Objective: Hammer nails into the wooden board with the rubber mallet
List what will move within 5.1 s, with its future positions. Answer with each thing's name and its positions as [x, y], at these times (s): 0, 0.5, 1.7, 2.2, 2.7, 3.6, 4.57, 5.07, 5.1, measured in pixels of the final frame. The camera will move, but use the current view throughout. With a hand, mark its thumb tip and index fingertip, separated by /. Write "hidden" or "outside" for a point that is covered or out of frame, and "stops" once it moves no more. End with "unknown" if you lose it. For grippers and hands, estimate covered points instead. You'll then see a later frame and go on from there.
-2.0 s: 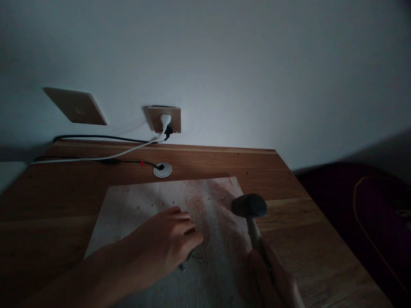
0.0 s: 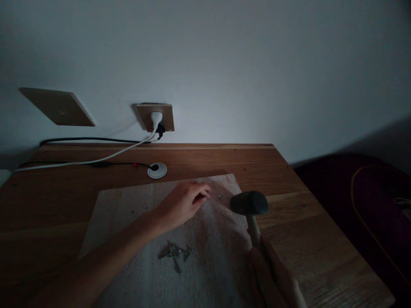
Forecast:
black rubber mallet with wooden handle: [250, 210] [251, 210] hidden hidden [236, 204] [230, 202] [226, 205] stops
left hand: [202, 198]/[211, 198] [207, 199]/[208, 205] [208, 201]/[211, 193] [207, 198]/[214, 187] stops

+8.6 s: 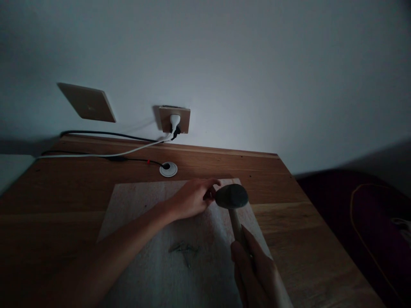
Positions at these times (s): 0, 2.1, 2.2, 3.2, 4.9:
black rubber mallet with wooden handle: [232, 204] hidden [242, 255] [225, 257] [220, 242]
left hand: [209, 198]/[223, 189] [196, 235]/[211, 223] [196, 235]/[211, 223] [197, 235]/[214, 220] [194, 234]/[213, 219]

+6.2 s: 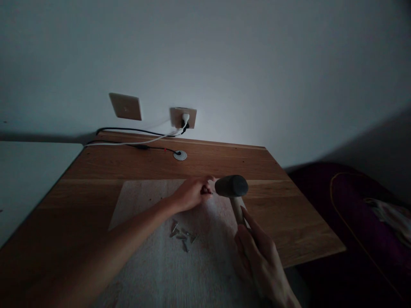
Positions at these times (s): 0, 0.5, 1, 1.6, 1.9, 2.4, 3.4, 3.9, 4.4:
black rubber mallet with wooden handle: [234, 193] [225, 194] [223, 195] [244, 192] [239, 192] stops
left hand: [208, 195]/[217, 184] [207, 196]/[217, 184] [208, 196]/[217, 184] [207, 197]/[216, 183] [210, 190]/[214, 182] [195, 238]/[197, 233] [208, 191]/[208, 192] [202, 193]/[204, 194] [199, 194]/[202, 195]
right hand: [240, 222]/[235, 209] [232, 220]/[226, 209] [232, 222]/[227, 209] [245, 217]/[242, 210] [242, 216]/[239, 209] stops

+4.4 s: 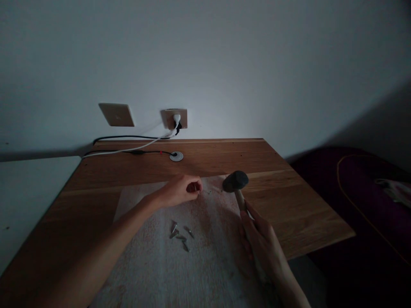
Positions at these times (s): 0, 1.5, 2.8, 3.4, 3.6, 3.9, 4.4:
black rubber mallet with wooden handle: [237, 188] [236, 189] [236, 189] [236, 188] [235, 189] [236, 189] [212, 194]
left hand: [196, 194]/[199, 195] [199, 196]/[203, 190] [196, 198]/[203, 190] [197, 197]/[204, 191] [199, 198]/[204, 191] [198, 198]/[204, 191] [199, 199]/[205, 187]
right hand: [241, 210]/[238, 204] [239, 211]/[238, 203] [239, 210]/[237, 205] [240, 210]/[237, 206] [240, 210]/[237, 207] [238, 210]/[237, 206] [220, 222]/[220, 210]

